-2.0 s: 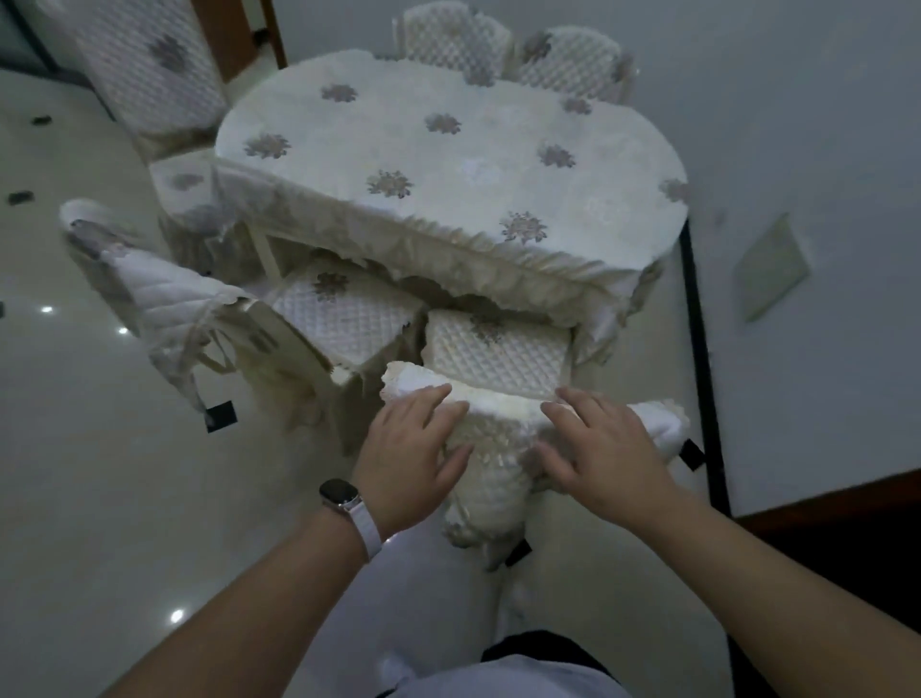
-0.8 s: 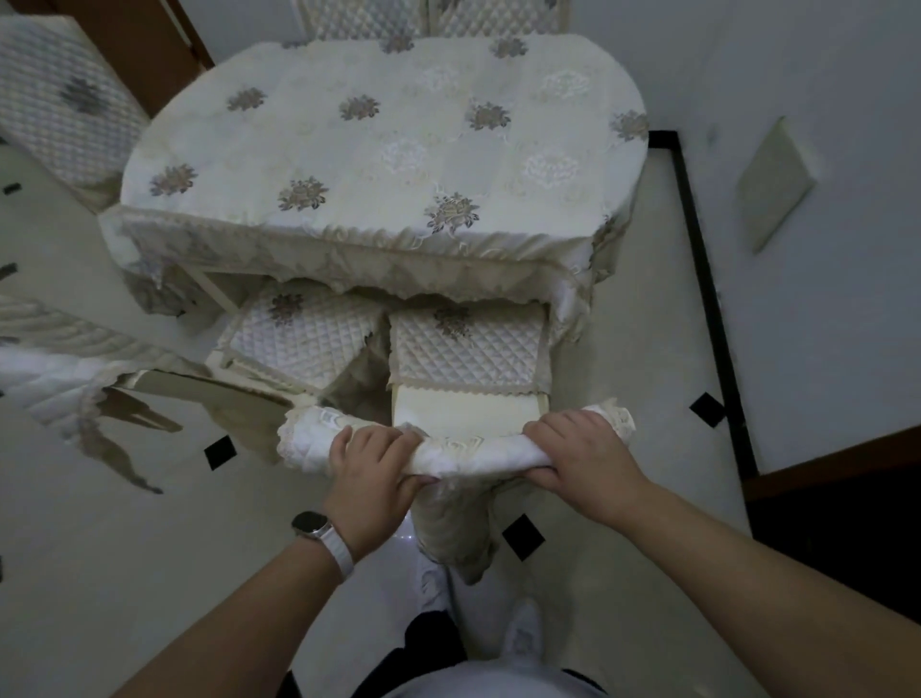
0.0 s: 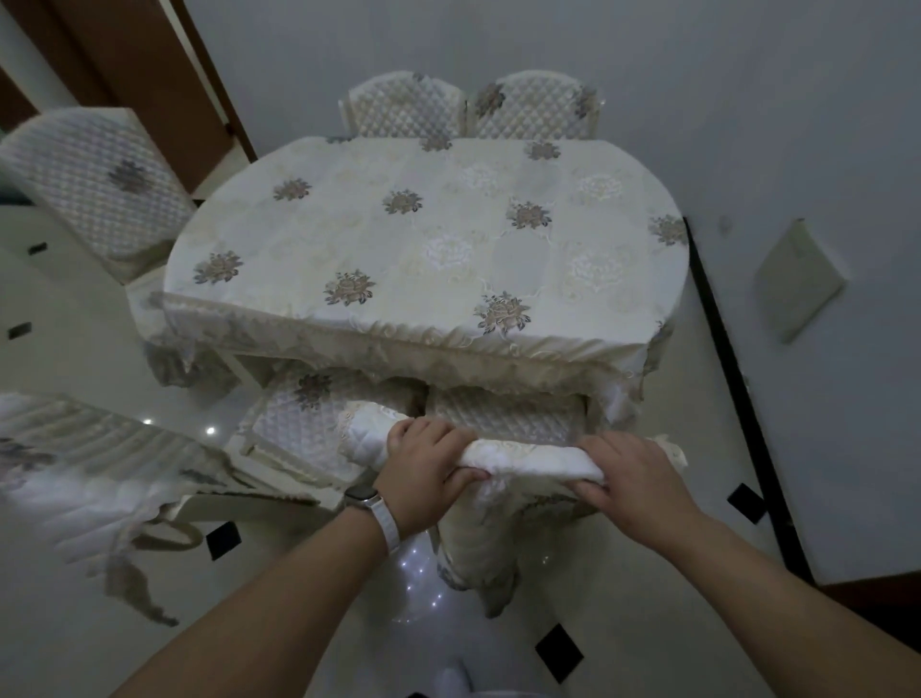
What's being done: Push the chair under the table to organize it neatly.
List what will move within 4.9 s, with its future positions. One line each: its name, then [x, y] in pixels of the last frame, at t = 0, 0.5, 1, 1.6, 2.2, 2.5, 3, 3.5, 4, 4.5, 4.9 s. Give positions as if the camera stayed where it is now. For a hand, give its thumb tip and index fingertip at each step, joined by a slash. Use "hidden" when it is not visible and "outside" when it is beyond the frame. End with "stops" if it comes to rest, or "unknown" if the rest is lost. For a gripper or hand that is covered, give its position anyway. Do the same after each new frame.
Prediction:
dining chair with white quilted cover: [504, 468] [500, 441] [516, 405] [521, 388] [517, 388] [519, 390] [491, 396] stops
left hand: [488, 468]/[472, 442] [482, 420]/[472, 403] [503, 379]/[493, 365] [512, 357]/[503, 340] [510, 352]/[504, 337] [512, 353]/[503, 342] [472, 362]/[468, 342] [113, 538]/[114, 494] outside outside outside
right hand: [572, 484]/[584, 464] [555, 437]/[567, 422] [575, 392]/[582, 378] [578, 371]/[587, 355] [578, 367]/[586, 354] [581, 366]/[586, 352] [524, 364]/[527, 341] [213, 494]/[231, 451] outside outside outside

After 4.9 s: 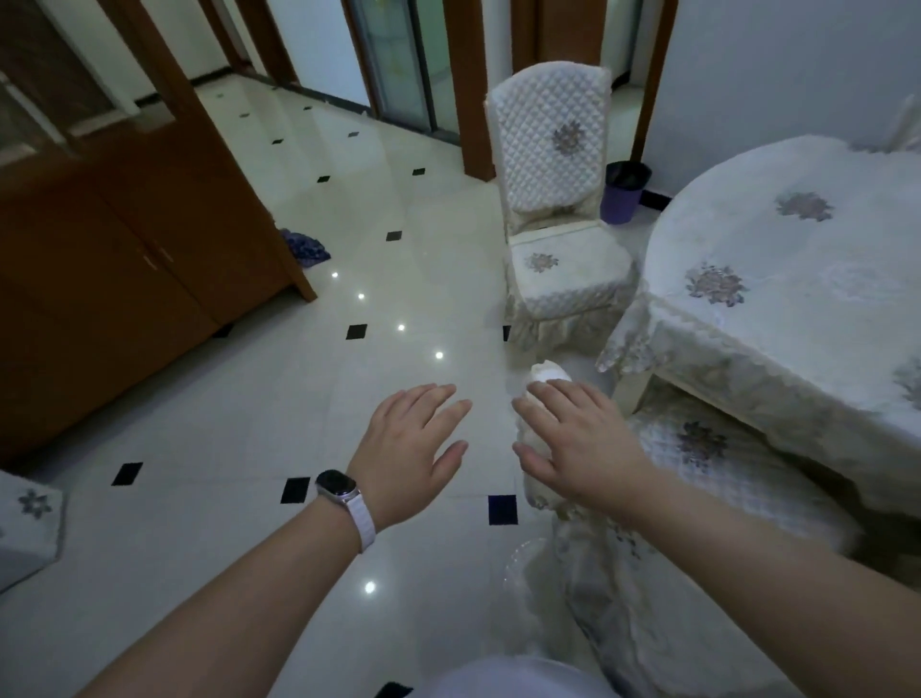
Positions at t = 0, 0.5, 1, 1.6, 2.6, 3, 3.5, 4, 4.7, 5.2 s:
dining chair with white quilted cover: [648, 525] [648, 525] [654, 525] [636, 521] [730, 482] [765, 470] [821, 459] [868, 460] [916, 444] [844, 410]
left hand: [460, 441]/[461, 405] [527, 406]/[546, 386] [556, 443]/[583, 431] [591, 479]/[599, 451] [721, 416]/[716, 395] [760, 400]/[755, 383] [821, 409]/[804, 390] [853, 424]/[831, 399] [846, 400]/[831, 378] [596, 308]/[596, 291]
right hand: [521, 441]/[528, 407] [573, 444]/[602, 423] [606, 534]/[653, 538] [644, 541]/[687, 547] [788, 469]/[830, 477] [829, 453]/[870, 457] [908, 448]/outside outside [906, 436]/[915, 410] [663, 317]/[680, 294]

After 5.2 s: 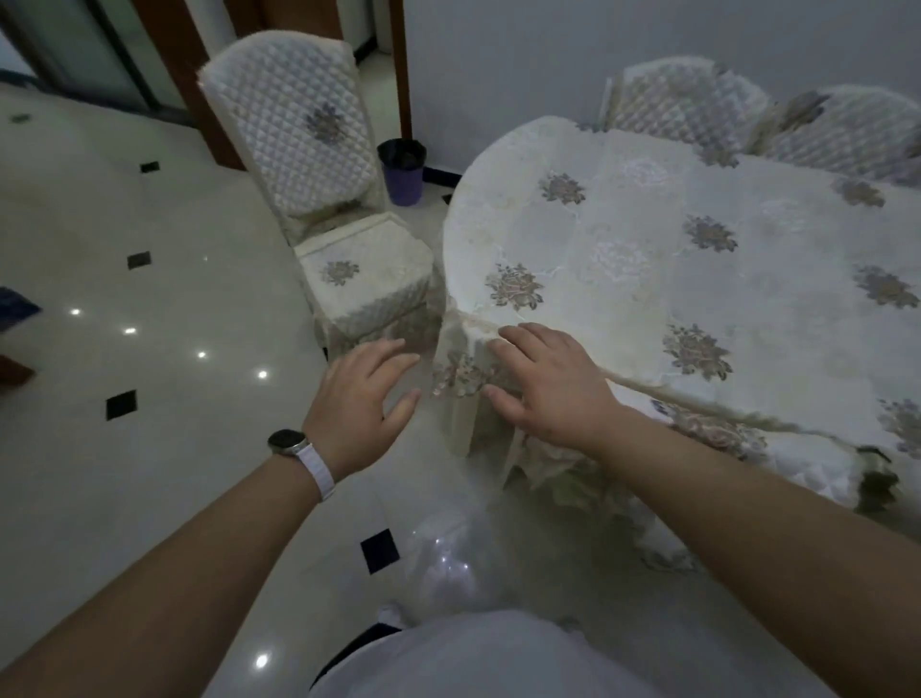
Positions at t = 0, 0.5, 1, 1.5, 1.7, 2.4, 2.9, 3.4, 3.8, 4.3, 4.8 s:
left hand: [413, 389]/[409, 362] [215, 344]/[215, 320] [177, 210]/[173, 200] [106, 161]/[102, 153] [73, 140]/[73, 134] [48, 71]/[53, 67] [73, 2]/outside outside outside outside outside
right hand: [489, 388]/[499, 348] [286, 325]/[297, 292] [236, 202]/[244, 186] [159, 145]/[167, 136] [125, 123]/[137, 116] [88, 64]/[102, 60] [108, 5]/[118, 3] outside outside outside outside/[312, 2]

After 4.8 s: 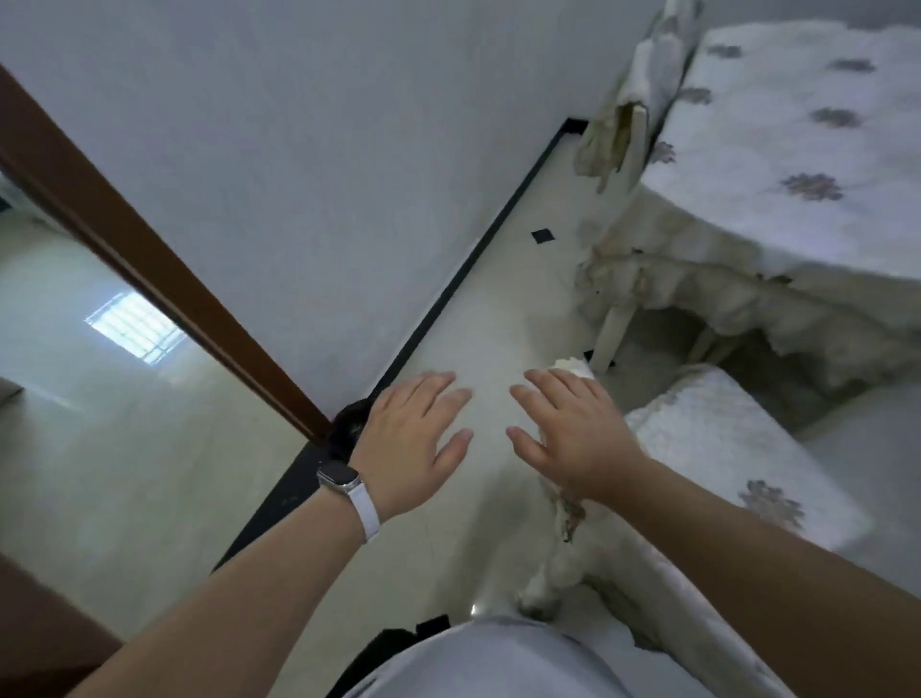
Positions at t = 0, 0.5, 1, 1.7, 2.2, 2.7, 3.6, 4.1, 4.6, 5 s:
dining chair with white quilted cover: [676, 518] [676, 518] [661, 509] [678, 502] [743, 461] [789, 436] [853, 403] [873, 357] [876, 339] [861, 351]
left hand: [464, 430]/[461, 396] [558, 420]/[573, 397] [592, 482]/[610, 458] [651, 470]/[647, 436] [763, 395]/[744, 369] [837, 354]/[813, 332] outside/[883, 333] outside/[899, 284] outside/[884, 274] [907, 316]/[848, 307]
right hand: [515, 430]/[523, 396] [616, 478]/[648, 462] [641, 578]/[687, 575] [700, 527]/[740, 547] [821, 447]/[865, 470] [912, 395]/outside outside outside outside outside

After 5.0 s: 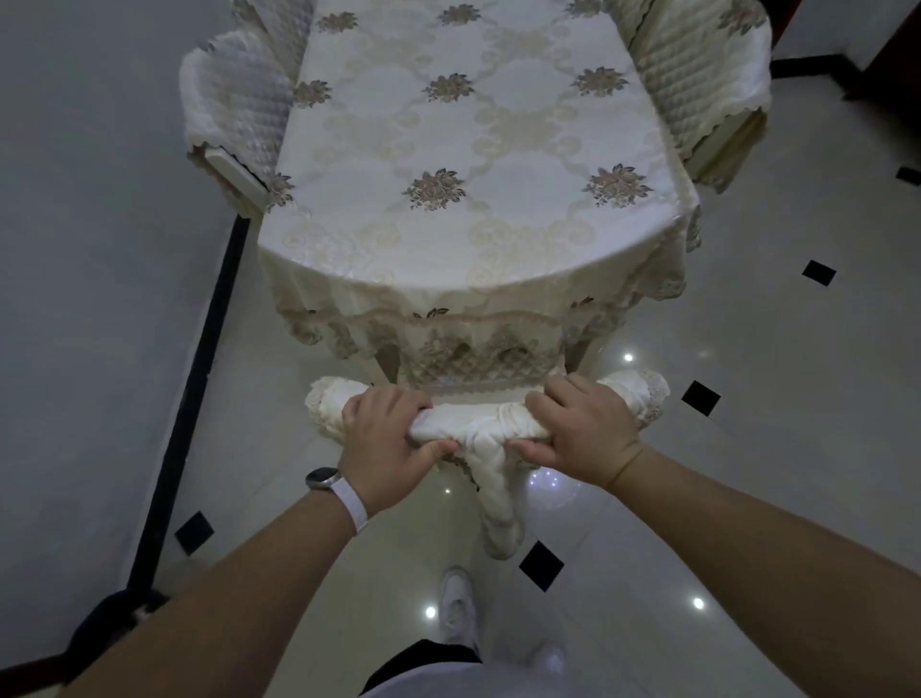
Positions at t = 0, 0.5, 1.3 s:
dining chair with white quilted cover: [482, 425] [492, 433] [515, 643]
left hand: [456, 432]/[426, 413] [463, 445]/[440, 421] outside/[383, 628]
right hand: [508, 428]/[544, 405] [526, 441]/[554, 415] [577, 674]/[574, 567]

